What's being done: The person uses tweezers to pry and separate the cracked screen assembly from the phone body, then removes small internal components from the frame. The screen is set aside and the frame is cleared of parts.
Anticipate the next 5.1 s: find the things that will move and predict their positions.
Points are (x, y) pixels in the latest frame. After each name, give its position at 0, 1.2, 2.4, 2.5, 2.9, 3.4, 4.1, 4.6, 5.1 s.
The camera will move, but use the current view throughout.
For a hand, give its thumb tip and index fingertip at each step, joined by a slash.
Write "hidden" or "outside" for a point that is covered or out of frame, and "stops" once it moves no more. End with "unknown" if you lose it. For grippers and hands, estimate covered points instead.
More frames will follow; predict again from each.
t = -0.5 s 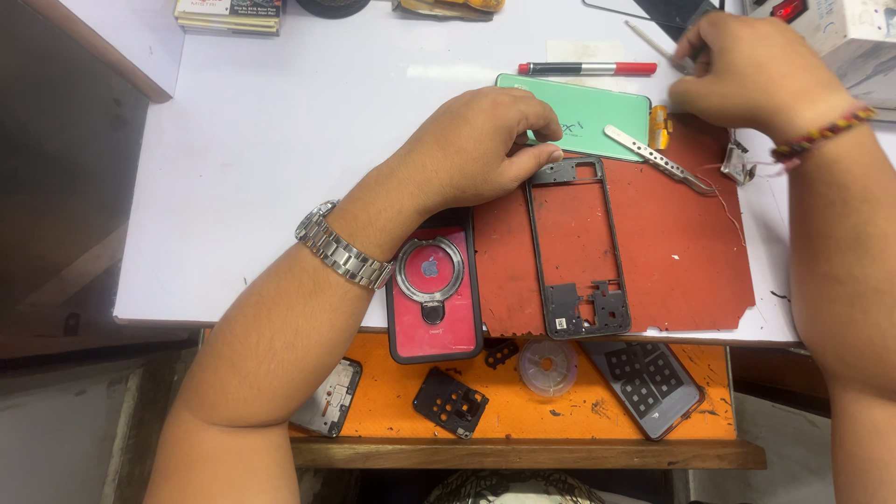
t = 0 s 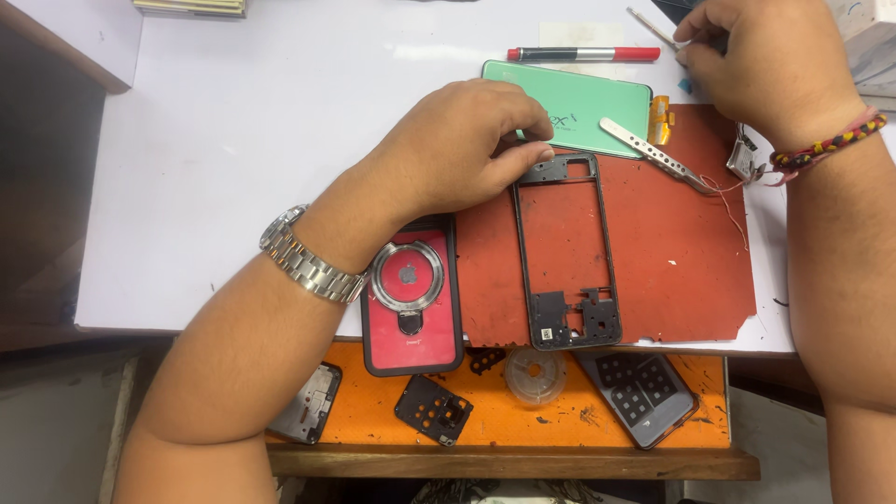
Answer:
thin metal pry tool: (658, 32) (685, 29) (537, 177) (538, 182) (689, 26) (676, 107) (607, 171) (599, 167) (613, 165)
left hand: (543, 152)/(538, 139) (526, 123)/(530, 93) (540, 152)/(551, 130) (545, 148)/(557, 121) (536, 139)/(508, 119) (529, 210)/(493, 167) (533, 211)/(474, 187) (538, 216)/(469, 192) (541, 215)/(474, 189)
right hand: (685, 49)/(685, 42) (706, 44)/(696, 32) (562, 174)/(550, 152) (566, 175)/(549, 149) (706, 36)/(707, 43) (605, 133)/(611, 120) (547, 180)/(563, 175) (544, 180)/(555, 177) (548, 178)/(569, 174)

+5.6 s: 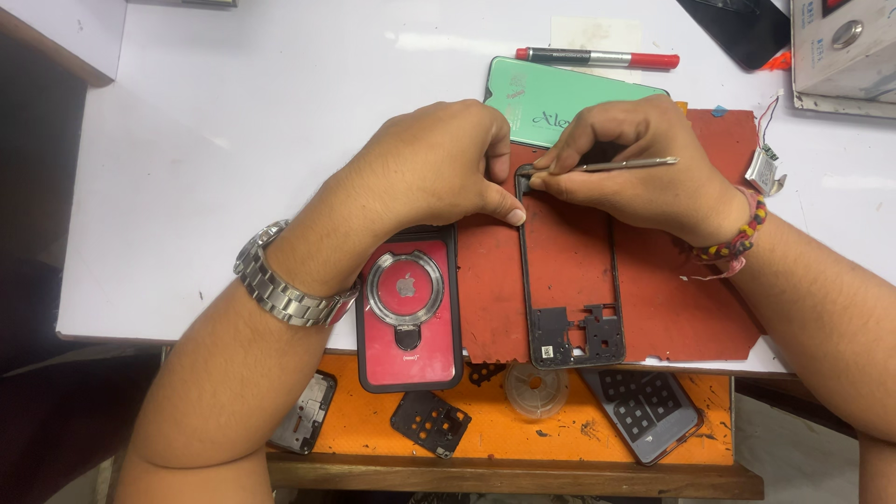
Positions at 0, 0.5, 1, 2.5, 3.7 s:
left hand: (519, 225)/(488, 181) (518, 226)/(506, 154) (522, 228)/(509, 153) (518, 221)/(528, 151) (548, 156)/(535, 138)

